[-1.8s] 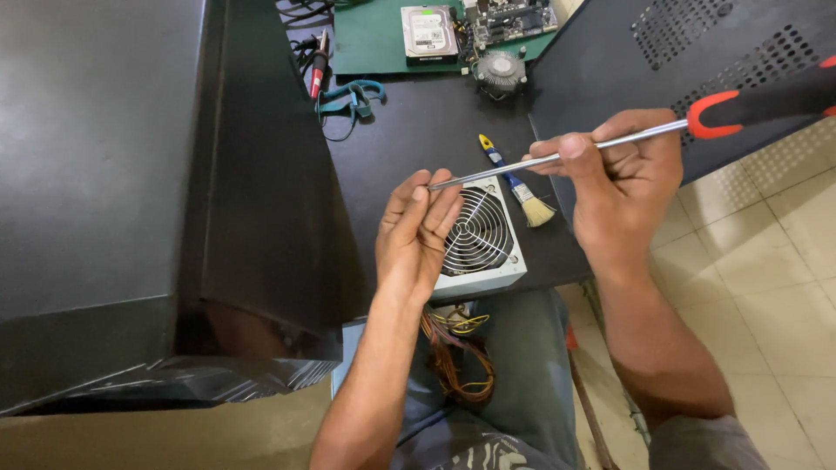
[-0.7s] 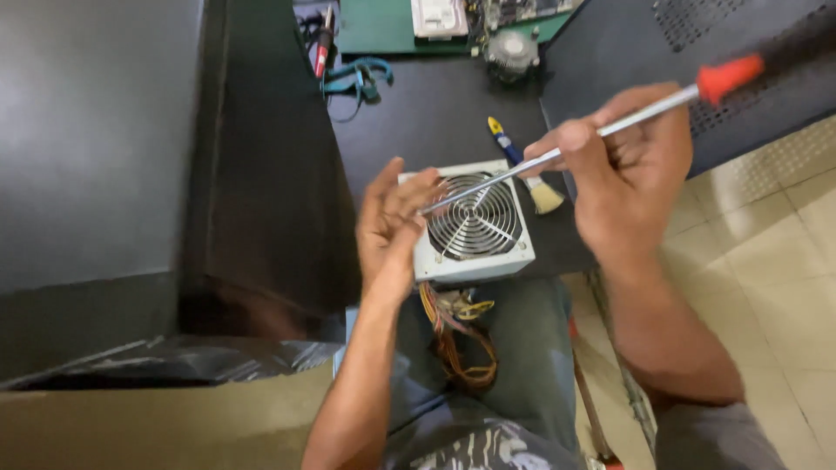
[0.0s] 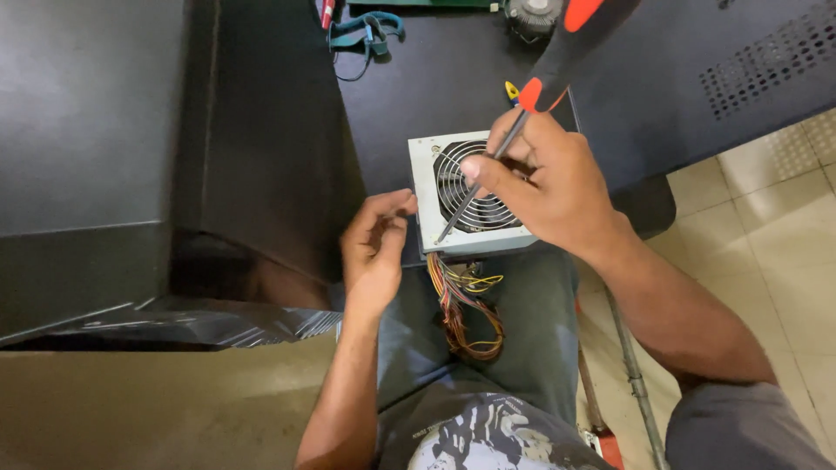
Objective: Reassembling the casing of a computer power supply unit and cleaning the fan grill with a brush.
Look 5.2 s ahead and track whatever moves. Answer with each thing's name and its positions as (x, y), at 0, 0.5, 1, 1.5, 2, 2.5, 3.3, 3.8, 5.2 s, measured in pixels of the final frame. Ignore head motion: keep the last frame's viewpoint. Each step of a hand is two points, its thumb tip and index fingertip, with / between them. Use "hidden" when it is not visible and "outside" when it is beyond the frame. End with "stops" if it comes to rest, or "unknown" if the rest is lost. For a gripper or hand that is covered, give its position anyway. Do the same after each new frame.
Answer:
red and black screwdriver: (528, 102) (491, 112) (480, 128) (493, 145) (501, 156) (495, 142) (472, 138) (474, 140) (600, 116)
left hand: (399, 218)/(407, 198) (422, 237)/(433, 217) (421, 241)/(434, 221) (453, 229)/(456, 221) (454, 232)/(460, 220) (450, 227)/(449, 234) (450, 226)/(454, 221) (444, 228)/(451, 216) (438, 229)/(433, 188)
right hand: (471, 165)/(495, 153) (458, 175)/(506, 175) (444, 188)/(479, 182) (453, 200)/(449, 191) (451, 211)/(444, 188) (458, 209)/(437, 190) (449, 208)/(462, 195) (449, 202)/(444, 189) (634, 103)/(694, 72)

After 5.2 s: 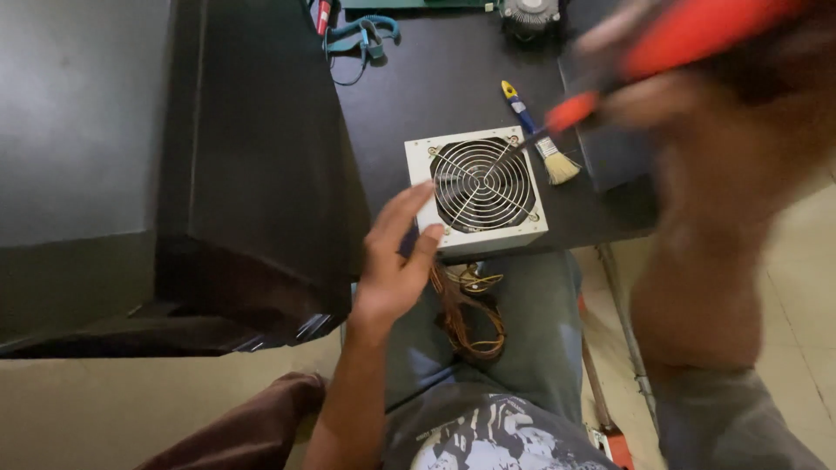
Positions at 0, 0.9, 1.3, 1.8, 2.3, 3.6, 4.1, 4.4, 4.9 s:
red and black screwdriver: (581, 107) (581, 179) stops
blue and yellow paintbrush: (538, 134) (538, 134) (542, 126) (618, 82) (593, 125) (493, 159) (528, 285) (479, 307) (454, 291)
left hand: (436, 227)/(430, 186) (427, 244)/(404, 209) (427, 233)/(400, 201) (432, 216)/(402, 186) (431, 216)/(407, 186) (432, 216)/(421, 186) (433, 295)/(427, 287) (438, 287)/(436, 284) (425, 279)/(431, 267)
right hand: (624, 95)/(682, 62) (583, 212)/(607, 205) (560, 177)/(564, 170) (556, 101)/(581, 94) (537, 155)/(527, 146) (464, 202)/(456, 202) (500, 293)/(489, 284) (466, 302)/(469, 287) (453, 297)/(475, 308)

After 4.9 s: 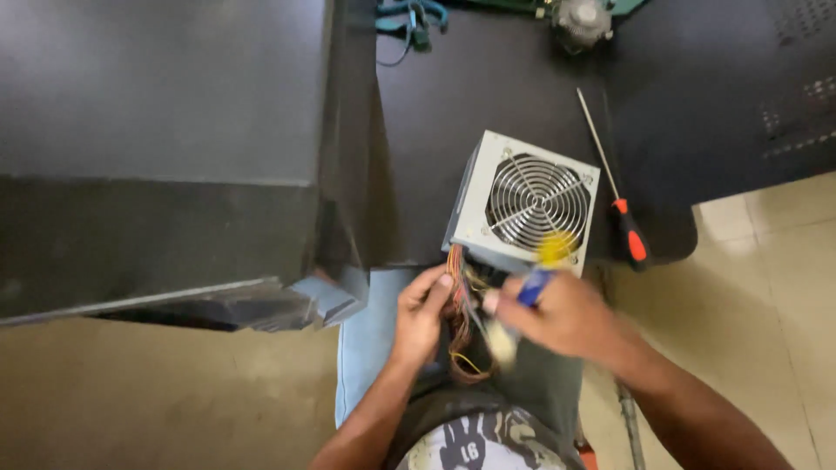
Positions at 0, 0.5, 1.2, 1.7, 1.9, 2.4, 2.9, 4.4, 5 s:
blue and yellow paintbrush: (528, 294) (507, 305) (535, 290) (520, 309) (515, 306) (549, 276) (538, 294) (558, 180) (555, 174)
left hand: (448, 278)/(454, 267) (457, 276)/(458, 273) (456, 279)/(451, 275) (453, 271)/(451, 275) (458, 272)/(455, 266) (453, 259)/(452, 268) (447, 253)/(444, 266) (457, 254)/(445, 257) (455, 256)/(442, 258)
right hand: (490, 300)/(511, 314) (475, 307)/(490, 310) (487, 290)/(492, 299) (488, 305)/(487, 309) (485, 301)/(478, 282) (499, 278)/(488, 278) (490, 289)/(490, 283) (518, 197)/(515, 187) (518, 190)/(510, 189)

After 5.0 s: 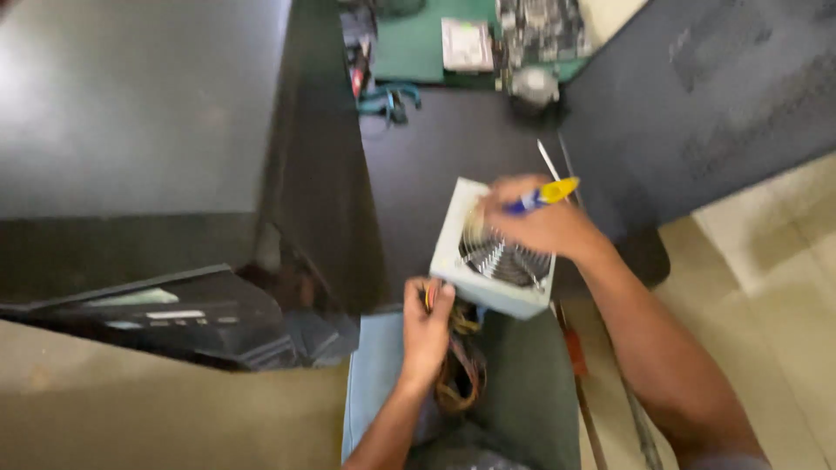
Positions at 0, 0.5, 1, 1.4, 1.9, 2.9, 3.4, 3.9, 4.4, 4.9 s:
blue and yellow paintbrush: (522, 205) (524, 197) (553, 206) (567, 202) (617, 225) (627, 207) (562, 213) (642, 187) (633, 177) (546, 162)
left hand: (444, 287)/(433, 290) (444, 284)/(434, 288) (446, 286)/(435, 288) (448, 285)/(436, 286) (449, 285)/(437, 287) (448, 287)/(435, 288) (447, 286)/(436, 288) (452, 306)/(422, 291) (525, 291)/(506, 268) (525, 293)/(504, 264)
right hand: (486, 219)/(481, 220) (486, 223)/(482, 220) (522, 221)/(522, 220) (540, 205)/(536, 190) (566, 240)/(565, 236) (568, 216)/(564, 216) (534, 229)/(531, 230) (583, 198)/(590, 197) (600, 184)/(601, 174) (524, 180)/(551, 182)

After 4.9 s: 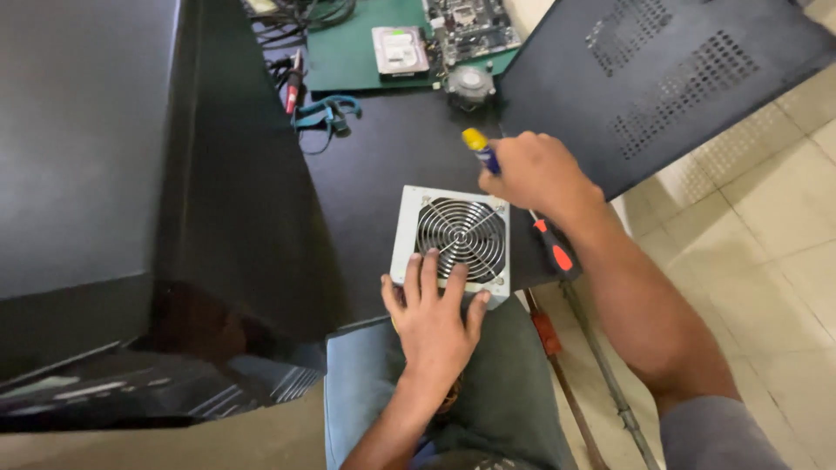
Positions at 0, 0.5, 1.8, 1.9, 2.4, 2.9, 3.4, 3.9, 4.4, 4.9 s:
blue and yellow paintbrush: (490, 159) (429, 170) (525, 186) (528, 206) (513, 200) (527, 192) (531, 198) (517, 192) (569, 181) (571, 264)
right hand: (471, 180)/(498, 178) (407, 184)/(407, 187) (484, 199)/(489, 212) (494, 218)/(498, 234) (489, 211)/(484, 218) (496, 203)/(493, 206) (497, 202)/(492, 195) (493, 209)/(487, 205) (528, 177)/(525, 170) (535, 247)/(529, 256)

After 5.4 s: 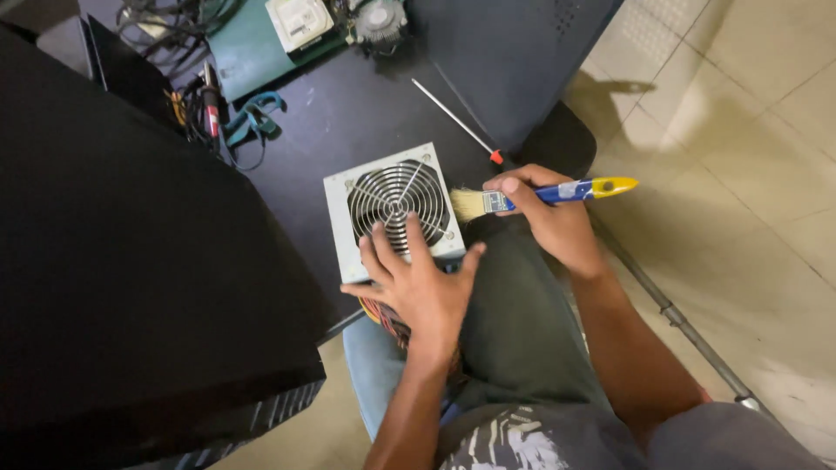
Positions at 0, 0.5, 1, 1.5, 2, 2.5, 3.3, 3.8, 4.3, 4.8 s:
blue and yellow paintbrush: (542, 195) (518, 207) (450, 235) (438, 254) (466, 245) (467, 244) (510, 178) (640, 133) (532, 166) (541, 196)
grey power supply unit with cables: (393, 215) (362, 212) (355, 211) (353, 216) (368, 221) (383, 223) (374, 249) (439, 262) (431, 257) (254, 32)
left hand: (474, 252)/(410, 217) (393, 258)/(336, 223) (355, 255)/(308, 224) (365, 258)/(311, 224) (418, 265)/(359, 231) (344, 243)/(317, 243) (382, 324)/(292, 253) (430, 351)/(358, 278) (432, 340)/(362, 270) (321, 138)/(174, 89)
right hand: (506, 177)/(496, 183) (465, 199)/(465, 190) (410, 242)/(403, 238) (402, 245)/(401, 247) (432, 224)/(435, 217) (430, 207)/(444, 211) (501, 168)/(479, 150) (554, 140)/(553, 136) (455, 165)/(452, 175) (524, 168)/(509, 177)

